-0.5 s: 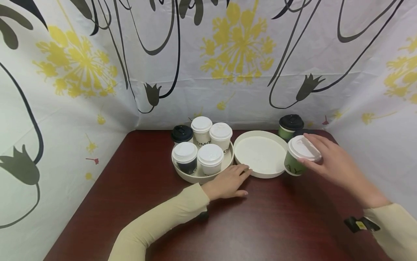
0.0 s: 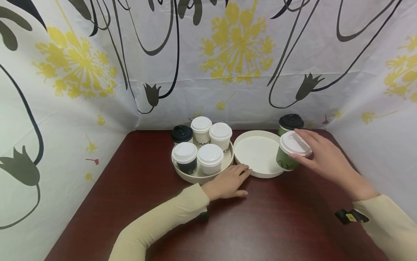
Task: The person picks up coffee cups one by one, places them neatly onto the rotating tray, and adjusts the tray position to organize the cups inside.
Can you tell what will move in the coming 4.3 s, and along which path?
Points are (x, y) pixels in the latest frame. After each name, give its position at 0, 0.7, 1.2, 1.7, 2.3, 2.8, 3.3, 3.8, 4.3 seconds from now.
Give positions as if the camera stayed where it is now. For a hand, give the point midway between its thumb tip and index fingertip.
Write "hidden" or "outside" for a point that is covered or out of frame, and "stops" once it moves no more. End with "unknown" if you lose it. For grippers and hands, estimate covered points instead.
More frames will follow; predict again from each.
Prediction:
green coffee cup with white lid: (291, 151) (279, 147) (272, 147) (267, 150) (263, 156) stops
right hand: (297, 144) (284, 140) (277, 140) (270, 144) (267, 150) stops

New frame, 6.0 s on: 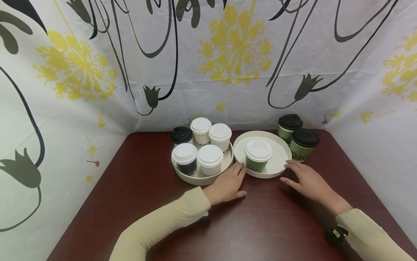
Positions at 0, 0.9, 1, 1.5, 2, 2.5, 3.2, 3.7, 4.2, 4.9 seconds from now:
green coffee cup with white lid: (257, 155) (253, 154) (253, 154) (251, 153) (249, 152) (247, 150) (246, 149) (244, 146) stops
left hand: (250, 180) (265, 192) (265, 191) (264, 191) (262, 190) (259, 188) (261, 188) (263, 189) (262, 189) (256, 186)

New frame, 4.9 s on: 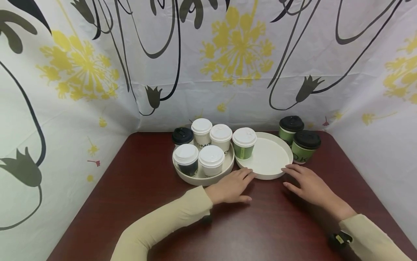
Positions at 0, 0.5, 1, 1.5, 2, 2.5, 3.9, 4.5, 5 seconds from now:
right hand: (287, 177) (285, 179) (282, 181) (285, 180) (286, 179) (285, 181) (293, 155) (300, 140) (303, 136)

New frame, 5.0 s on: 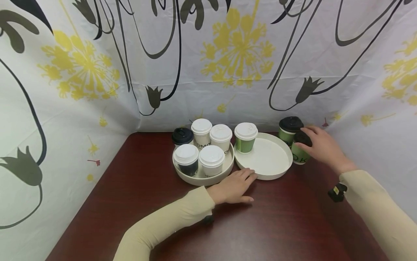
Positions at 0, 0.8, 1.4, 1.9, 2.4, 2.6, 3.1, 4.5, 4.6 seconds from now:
green coffee cup with black lid: (304, 147) (304, 147) (304, 147) (305, 144) (306, 138) (305, 136) (298, 136) (274, 151) (273, 151)
right hand: (303, 137) (303, 138) (304, 138) (305, 134) (306, 128) (305, 126) (296, 125) (272, 144) (272, 144)

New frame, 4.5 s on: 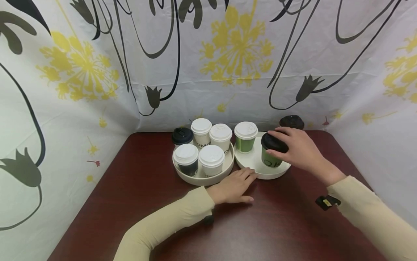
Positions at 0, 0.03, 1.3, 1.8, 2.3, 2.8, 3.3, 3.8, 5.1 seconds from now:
green coffee cup with black lid: (274, 150) (274, 150) (270, 157) stops
right hand: (273, 143) (272, 143) (269, 151) (268, 152) (268, 153) (266, 153) (267, 153) (270, 147) (295, 118)

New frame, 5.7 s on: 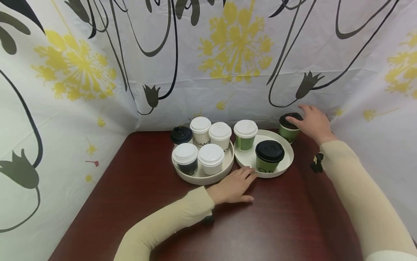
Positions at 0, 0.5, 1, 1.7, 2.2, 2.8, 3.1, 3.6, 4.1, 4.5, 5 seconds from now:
green coffee cup with black lid: (289, 127) (290, 127) (289, 127) (289, 127) (290, 123) (293, 119) (294, 117) (292, 116) (287, 118) (282, 121) (278, 129)
right hand: (297, 111) (296, 116) (295, 118) (293, 121) (295, 117) (297, 110) (299, 107) (298, 107) (292, 110) (287, 116) (283, 123)

